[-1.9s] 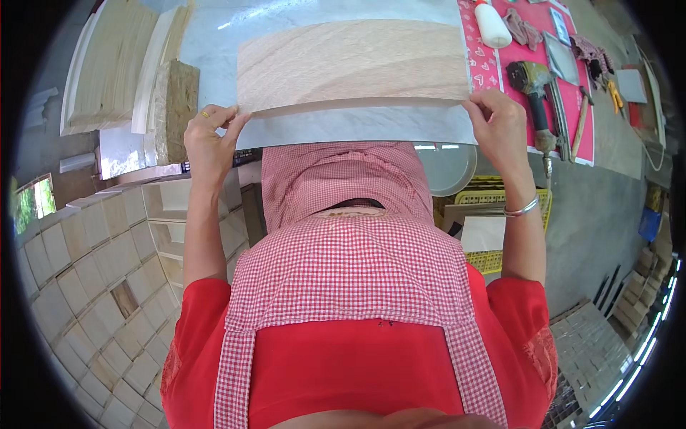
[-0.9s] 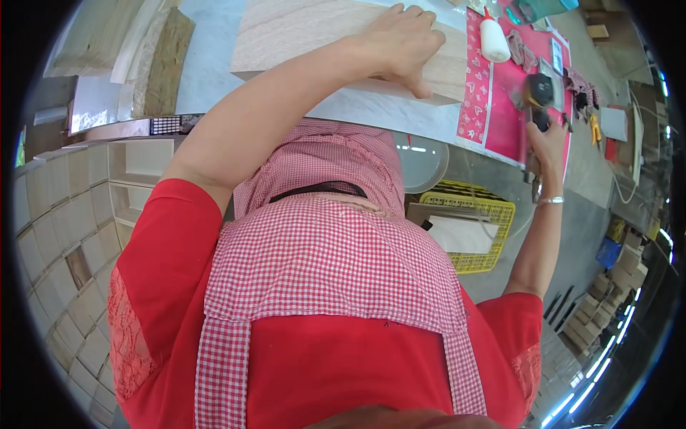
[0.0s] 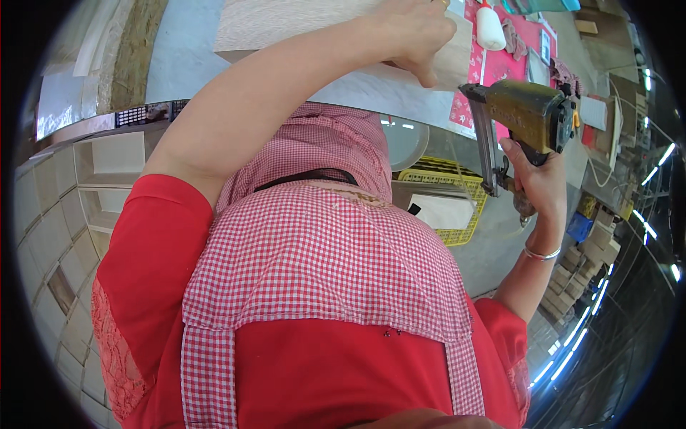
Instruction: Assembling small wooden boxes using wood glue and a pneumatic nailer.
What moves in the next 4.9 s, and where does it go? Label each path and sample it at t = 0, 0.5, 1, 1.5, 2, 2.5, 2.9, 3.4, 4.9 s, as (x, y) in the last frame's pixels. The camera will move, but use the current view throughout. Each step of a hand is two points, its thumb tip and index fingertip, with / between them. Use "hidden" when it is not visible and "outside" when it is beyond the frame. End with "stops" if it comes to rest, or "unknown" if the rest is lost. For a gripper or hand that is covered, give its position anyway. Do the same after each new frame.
rectangular wooden box: (332, 19) (336, 32) (374, 28) (361, 33) (324, 18) (308, 14) (321, 8) (353, 9) (388, 54)
pneumatic nailer: (522, 125) (515, 114) (503, 102) (488, 98) (390, 68) (352, 57) (342, 59) (497, 124) (485, 148)
left hand: (426, 74)/(431, 30) (257, 83)/outside (300, 54)/outside (301, 67)/(302, 6) (267, 59)/(265, 10) (275, 57)/(268, 9) (268, 81)/(266, 10) (314, 3)/outside outside
right hand: (506, 136)/(511, 137) (500, 131)/(508, 131) (481, 117)/(489, 115) (470, 118)/(479, 119) (387, 109)/(405, 89) (356, 101)/(378, 79) (360, 113)/(371, 67) (481, 150)/(499, 131) (461, 175)/(473, 163)

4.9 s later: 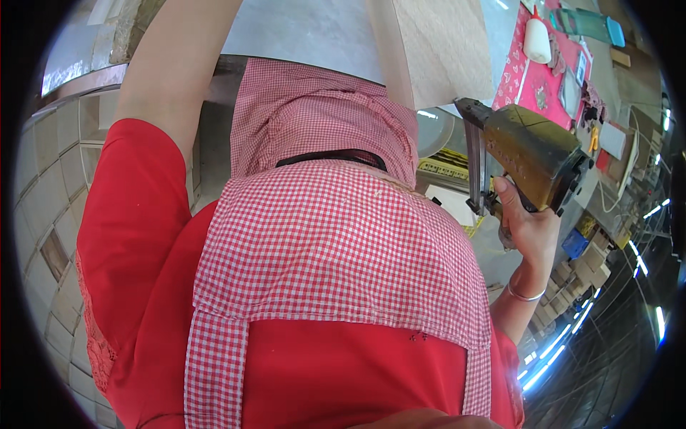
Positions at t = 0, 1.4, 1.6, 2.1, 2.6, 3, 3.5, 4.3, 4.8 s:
rectangular wooden box: (434, 43) (462, 49) (454, 47) (433, 39) (432, 36) (396, 25) (447, 15) (449, 10) (433, 34)
pneumatic nailer: (525, 161) (552, 166) (552, 165) (530, 138) (528, 146) (540, 149) (525, 120) (537, 121) (541, 91)
left hand: outside (437, 57)/(460, 18) (423, 66)/(443, 24) (398, 50)/(415, 3) (396, 43)/outside (341, 52)/outside (393, 64)/outside (397, 45)/outside (411, 84)/outside
right hand: (497, 181)/(508, 170) (538, 171)/(541, 171) (535, 172)/(539, 169) (504, 154)/(513, 144) (489, 155)/(496, 148) (507, 158)/(514, 152) (486, 149)/(501, 123) (490, 151)/(507, 129) (497, 125)/(513, 113)

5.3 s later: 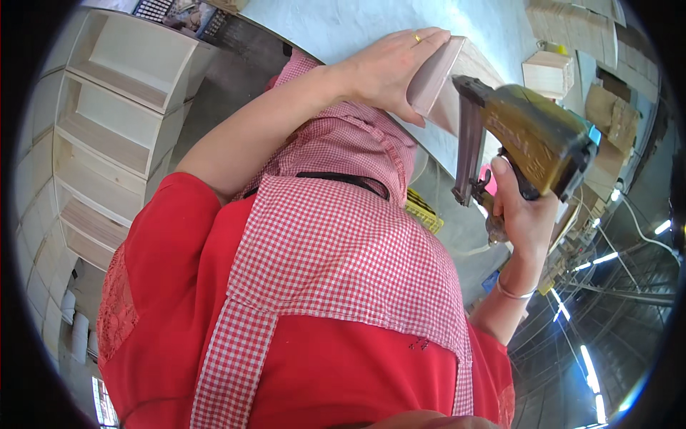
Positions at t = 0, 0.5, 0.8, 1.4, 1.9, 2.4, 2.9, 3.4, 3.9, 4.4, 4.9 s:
rectangular wooden box: (456, 84) (452, 57) outside outside (93, 321) (123, 322) (104, 294) (106, 281) (106, 281) hidden hidden
pneumatic nailer: (522, 142) (539, 198) (519, 168) (507, 157) hidden hidden hidden (511, 165) stops
small wooden end piece: hidden hidden hidden hidden hidden hidden hidden hidden hidden (534, 68) (502, 118)
left hand: (419, 115)/(449, 32) (300, 23)/(337, 59) (301, 55)/(331, 94) (314, 19)/(311, 7) (86, 267)/(82, 261) (132, 304)/(132, 300) (122, 270)/(119, 265) (118, 287)/(121, 284) (90, 160)/(95, 158) unknown
right hand: (499, 158)/(507, 153) (524, 202)/(531, 199) (503, 188)/(524, 178) (497, 163)/(514, 164) (523, 143)/(545, 148) (510, 88)/(535, 87) (503, 81)/(527, 76) (442, 67)/(464, 54) (504, 34)/(529, 67) (515, 55)/(543, 88) (477, 113)/(514, 125)

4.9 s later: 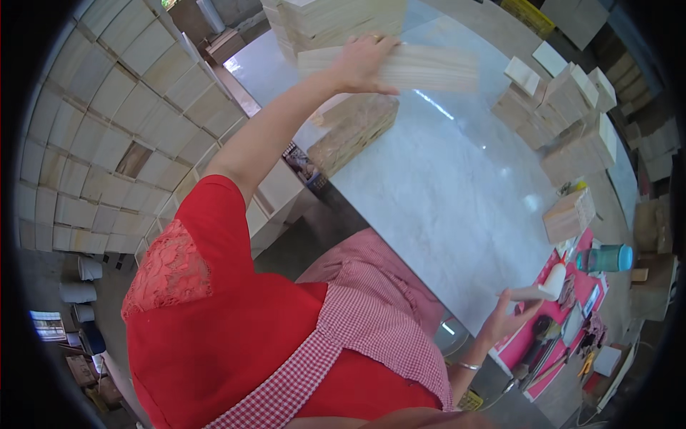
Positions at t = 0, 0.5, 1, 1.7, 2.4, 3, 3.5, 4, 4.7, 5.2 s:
pneumatic nailer: (539, 341) (539, 341) (539, 341) (539, 341) (539, 341) (539, 341) (539, 341) (539, 341) (548, 333) (527, 323)
long wooden plank: (391, 69) (384, 169) (381, 163) (410, 199) (414, 198) (413, 198) (417, 201) (418, 201) (405, 183) (413, 189)
small wooden end piece: (531, 294) (495, 293) (473, 283) (449, 260) (454, 255) (458, 256) (459, 256) (459, 260) hidden hidden
left hand: (394, 91)/(392, 43) (380, 200)/(397, 184) (424, 237)/(451, 200) (436, 266)/(478, 232) (437, 262)/(476, 230) (435, 262)/(476, 228) (433, 263)/(476, 229) (433, 265)/(474, 230) (445, 266)/(480, 232) (455, 269)/(489, 232)
right hand: (508, 291)/(543, 298) (473, 294)/(515, 287) (452, 291)/(493, 268) (436, 266)/(473, 235) (434, 267)/(468, 233) (441, 272)/(467, 233) (440, 268)/(464, 228) (420, 298)/(461, 262) (540, 339)/(554, 337) (513, 336)/(534, 318)

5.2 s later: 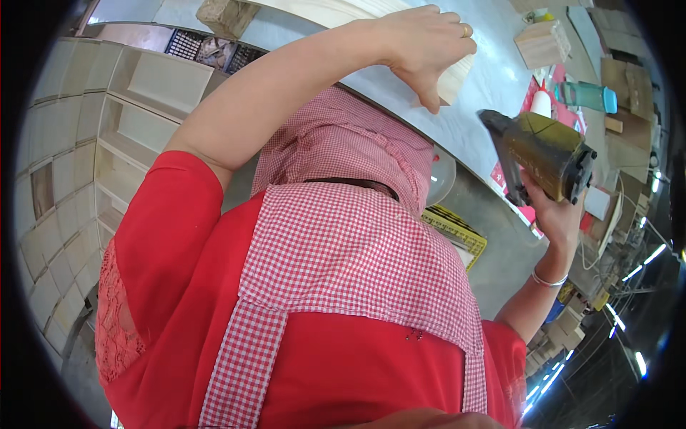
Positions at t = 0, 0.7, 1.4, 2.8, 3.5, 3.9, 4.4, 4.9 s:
pneumatic nailer: (538, 156) (531, 143) (539, 97) (532, 183) stops
long wooden plank: (348, 13) (349, 18) (331, 21) (390, 50) (402, 62) (381, 53) (388, 52) (428, 56)
small wooden end piece: hidden hidden hidden hidden (530, 70) (479, 140) (473, 137) (467, 113)
left hand: (434, 98)/(463, 49) (439, 98)/(457, 50) (430, 106)/(446, 52) (350, 43)/(348, 32) (413, 120)/(439, 91) (412, 132)/(450, 88) (421, 130)/(458, 94) (463, 136)/(500, 93)
right hand: (526, 173)/(543, 150) (516, 166)/(527, 142) (528, 118)/(540, 99) (535, 93)/(562, 108) (510, 59)/(548, 89) (468, 141)/(478, 141) (461, 138)/(482, 128) (450, 116)/(485, 102)

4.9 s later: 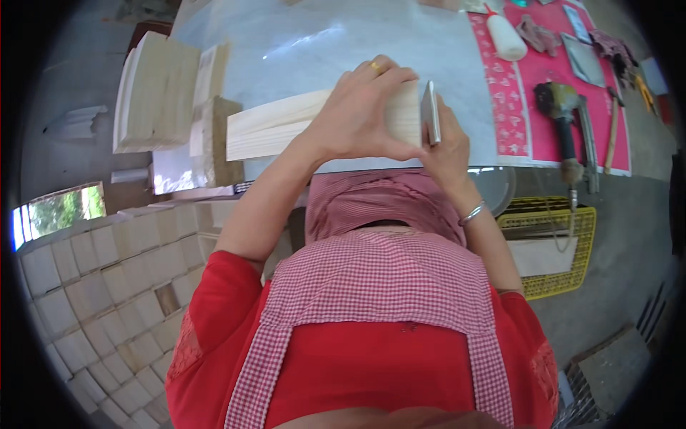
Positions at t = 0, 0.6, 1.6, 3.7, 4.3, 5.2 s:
long wooden plank: (316, 123) (322, 119) stops
right hand: (421, 128)/(435, 89) (408, 130)/(427, 87) (414, 141)/(428, 83) (415, 87)/(402, 99) (414, 94)/(400, 92) (423, 142)/(415, 86)

